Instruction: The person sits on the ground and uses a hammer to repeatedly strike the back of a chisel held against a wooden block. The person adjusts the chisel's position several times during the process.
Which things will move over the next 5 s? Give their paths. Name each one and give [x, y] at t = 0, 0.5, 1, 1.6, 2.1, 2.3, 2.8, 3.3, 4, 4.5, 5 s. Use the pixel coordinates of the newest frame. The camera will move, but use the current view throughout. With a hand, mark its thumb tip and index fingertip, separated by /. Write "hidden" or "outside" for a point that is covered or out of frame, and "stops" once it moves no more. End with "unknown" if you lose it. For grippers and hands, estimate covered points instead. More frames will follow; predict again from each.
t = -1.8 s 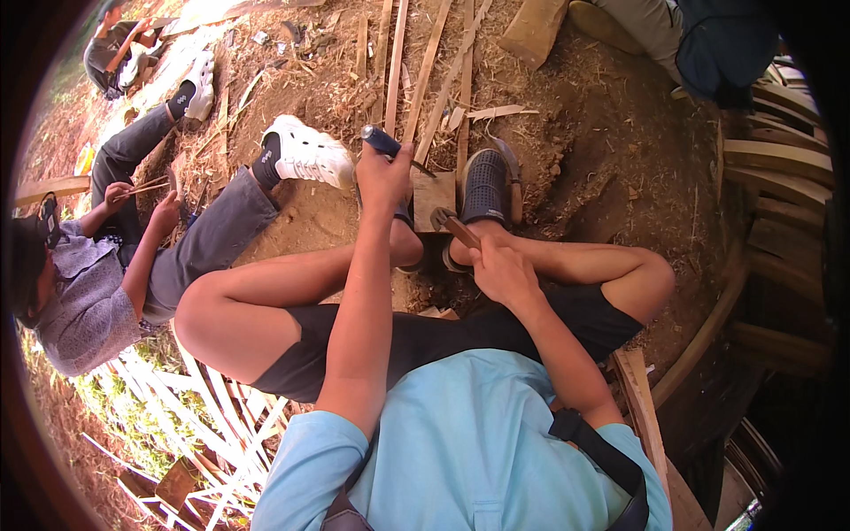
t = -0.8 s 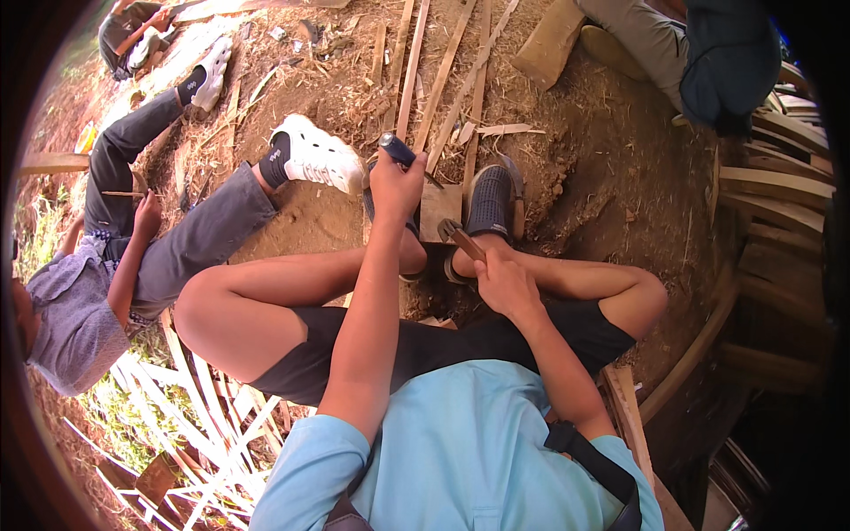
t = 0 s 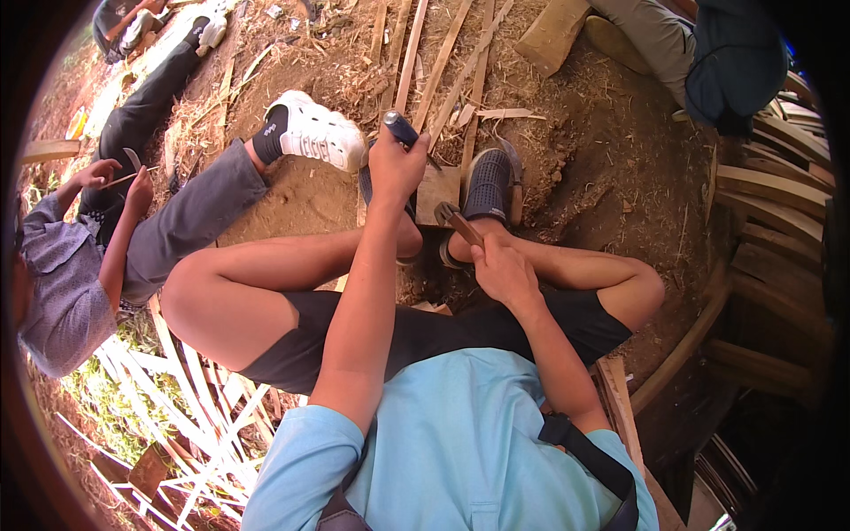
blue-handled chisel: [412, 138] [442, 134] [452, 138] [450, 149] [433, 139] [397, 138] [405, 130] [409, 140] stops
claw hammer with wooden handle: [474, 240] [502, 230] [551, 167] [564, 155] [541, 181] [491, 234] [478, 250] stops
left hand: [425, 135]/[406, 134] [462, 141]/[444, 123] [465, 147]/[448, 136] [463, 154]/[446, 142] [454, 144]/[436, 131] [408, 131]/[392, 130] [417, 127]/[403, 127] [422, 137]/[404, 137] stops
right hand: [477, 247]/[490, 246] [504, 232]/[497, 243] [548, 187]/[535, 180] [570, 194]/[549, 183] [526, 202]/[526, 198] [489, 247]/[500, 237] [479, 262]/[494, 262] stops

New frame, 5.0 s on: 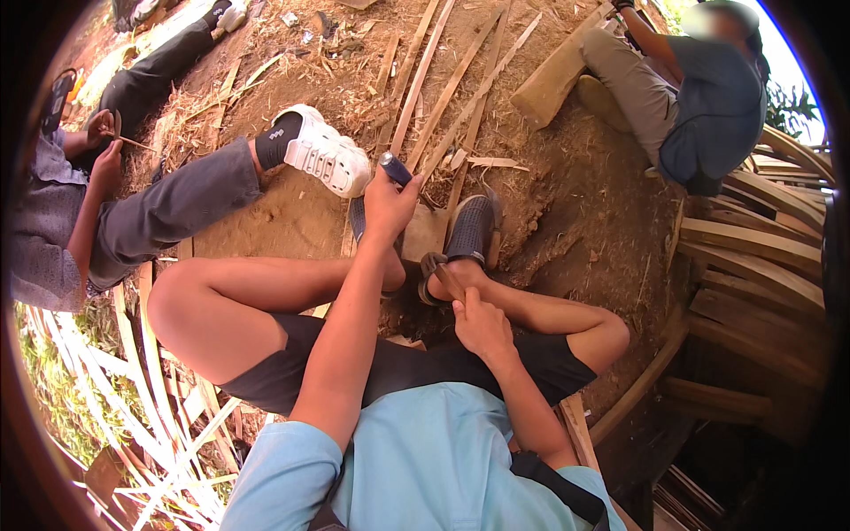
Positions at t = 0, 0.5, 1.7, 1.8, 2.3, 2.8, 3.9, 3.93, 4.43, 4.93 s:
blue-handled chisel: [405, 179] [450, 188] [455, 191] [456, 192] [427, 179] [384, 169] [450, 179] [450, 179] [454, 183] [426, 171]
claw hammer with wooden handle: [457, 292] [515, 281] [669, 260] [599, 276] [485, 280] [453, 291] [570, 267] [590, 264] [566, 220] [523, 273]
left hand: [418, 178]/[400, 177] [466, 195]/[451, 181] [464, 199]/[451, 189] [469, 200]/[455, 189] [445, 184]/[430, 176] [390, 156]/[379, 159] [464, 192]/[451, 176] [464, 192]/[451, 176] [465, 194]/[455, 177] [442, 178]/[426, 168]
right hand: [458, 303]/[472, 303] [516, 273]/[504, 281] [619, 279]/[606, 232] [547, 266]/[550, 240] [482, 289]/[479, 286] [451, 305]/[461, 306] [574, 281]/[555, 268] [590, 285]/[571, 264] [552, 246]/[556, 231] [513, 283]/[512, 286]

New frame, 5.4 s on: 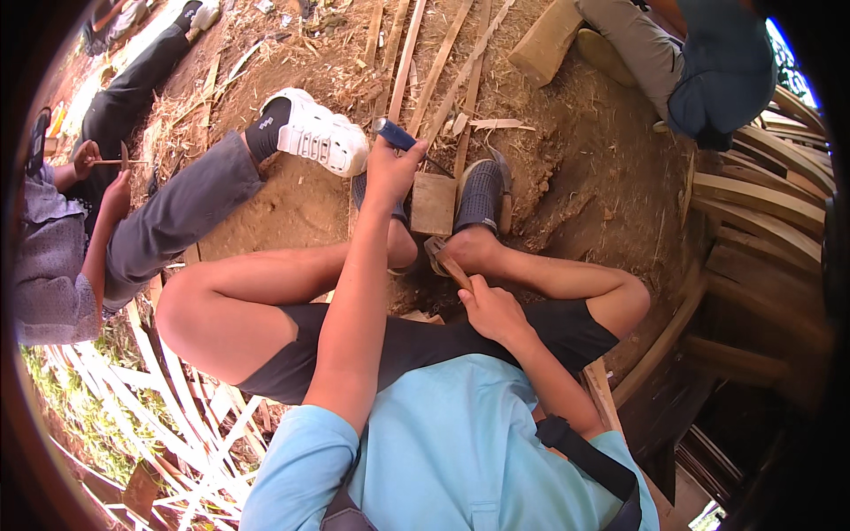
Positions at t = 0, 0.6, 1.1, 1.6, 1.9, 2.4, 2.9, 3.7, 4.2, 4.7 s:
blue-handled chisel: [408, 143] [409, 144] [449, 146] [459, 151] [458, 154] [458, 155] [399, 156] [392, 146] [408, 144] [410, 142]
claw hammer with wooden handle: [460, 276] [462, 280] [517, 270] [538, 201] [637, 185] [518, 196] [473, 262] stops
left hand: [422, 141]/[408, 141] [423, 142]/[409, 145] [465, 157]/[446, 146] [472, 160]/[455, 145] [469, 162]/[456, 146] [470, 161]/[457, 143] [407, 148]/[394, 145] [400, 141]/[382, 125] [428, 142]/[406, 141] [431, 140]/[408, 141]
right hand: [464, 291]/[476, 291] [464, 292]/[477, 292] [516, 279]/[513, 282] [542, 231]/[557, 203] [550, 228]/[570, 197] [519, 219]/[536, 198] [473, 279]/[484, 269] stops

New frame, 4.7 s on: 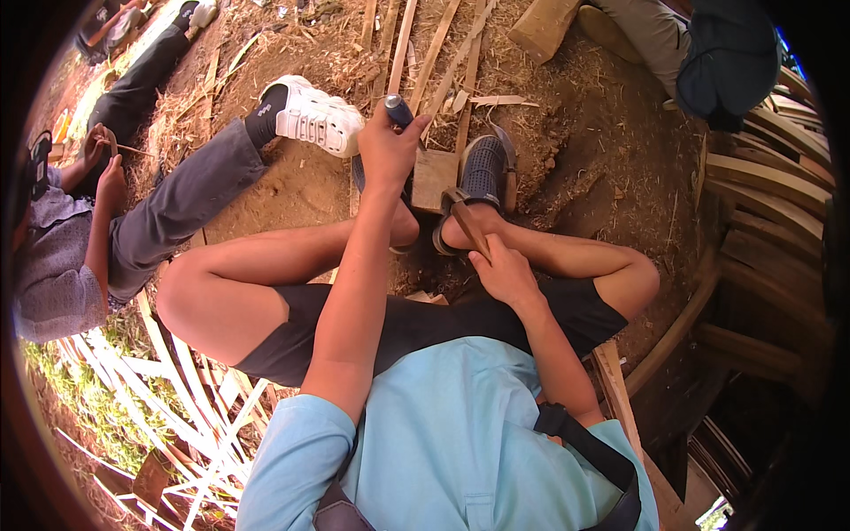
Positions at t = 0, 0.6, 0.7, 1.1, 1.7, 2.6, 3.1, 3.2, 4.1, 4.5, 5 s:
blue-handled chisel: [404, 119] [403, 121] [403, 121] [422, 112] [442, 112] [445, 118] [376, 123] [359, 118] [379, 119] [391, 117] [399, 127]
claw hammer with wooden handle: [475, 236] [477, 237] [477, 238] [476, 236] [627, 138] [567, 143] [490, 227] [468, 229] [448, 227] stops
left hand: [426, 116]/[402, 118] [426, 115]/[402, 118] [426, 115]/[402, 118] [444, 117]/[422, 112] [460, 122]/[442, 110] [462, 127]/[444, 117] [381, 103]/[366, 108] [362, 102]/[349, 104] [375, 103]/[367, 101] [390, 98]/[378, 94] [394, 97]/[383, 94]
right hand: [474, 254]/[488, 249] [475, 253]/[489, 250] [474, 254]/[489, 250] [476, 254]/[488, 249] [594, 162]/[589, 146] [529, 175]/[540, 158] [482, 229]/[487, 231] [465, 238]/[473, 241] [453, 247]/[468, 241] [451, 250]/[464, 244] [445, 248]/[462, 235]

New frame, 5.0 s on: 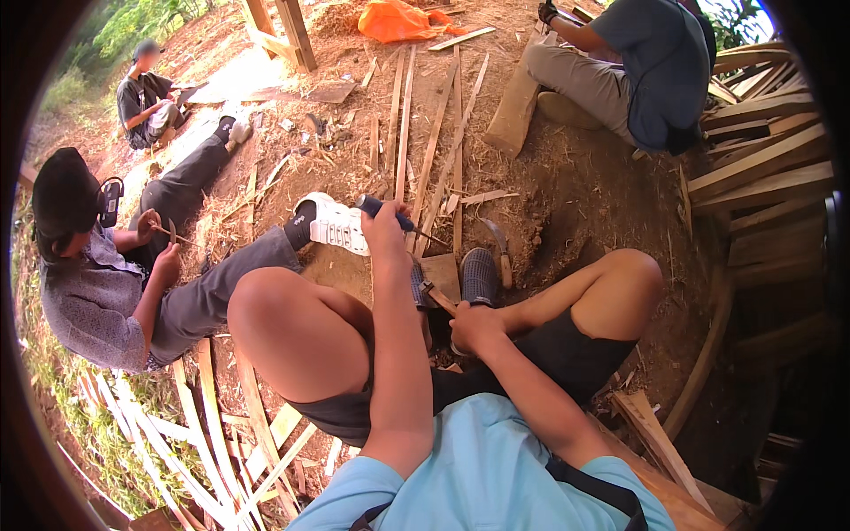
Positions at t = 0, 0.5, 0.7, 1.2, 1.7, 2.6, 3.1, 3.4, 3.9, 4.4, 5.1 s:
blue-handled chisel: [401, 222] [385, 223] [380, 221] [385, 226] [399, 233] stops
claw hammer with wooden handle: [449, 307] [447, 264] [461, 265] [462, 264] [465, 270] [461, 262] stops
left hand: [395, 199]/[388, 198] [370, 212]/[363, 206] [362, 213]/[352, 206] [381, 226]/[372, 208] [399, 235]/[394, 217] [398, 239]/[392, 219] [403, 238]/[398, 220] stops
right hand: [453, 321]/[467, 310] [450, 276]/[463, 273] [462, 280]/[475, 278] stops

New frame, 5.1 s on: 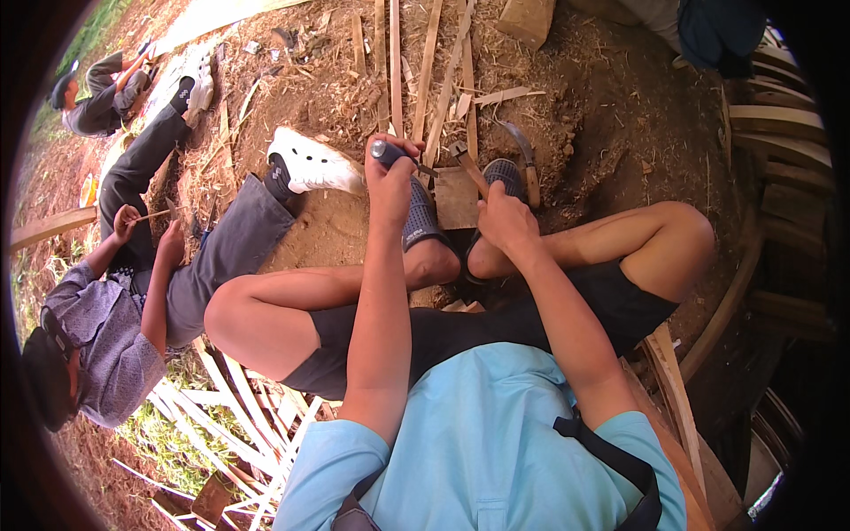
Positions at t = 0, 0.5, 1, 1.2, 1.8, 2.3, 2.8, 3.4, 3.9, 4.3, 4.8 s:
blue-handled chisel: [401, 159] [400, 159] [400, 159] [399, 157] [422, 151] [409, 170] [416, 161] [417, 156] [424, 153] [422, 153] [422, 146]
claw hammer with wooden handle: [479, 182] [479, 182] [480, 182] [480, 182] [500, 183] [538, 130] [490, 164] [480, 148] [553, 134] [569, 95] [600, 160]
left hand: [409, 166]/[399, 141] [408, 166]/[399, 141] [408, 167]/[398, 141] [411, 163]/[400, 139] [440, 161]/[432, 137] [429, 179]/[425, 162] [435, 170]/[429, 155] [435, 167]/[429, 152] [437, 164]/[431, 149] stops
right hand: [483, 202]/[499, 200] [484, 203]/[499, 199] [485, 203]/[499, 199] [484, 203]/[499, 198] [490, 189]/[503, 191] [532, 146]/[534, 150] [498, 187]/[500, 177] [492, 188]/[486, 160] [498, 210]/[496, 159] [520, 194]/[517, 142] [593, 216]/[596, 186]

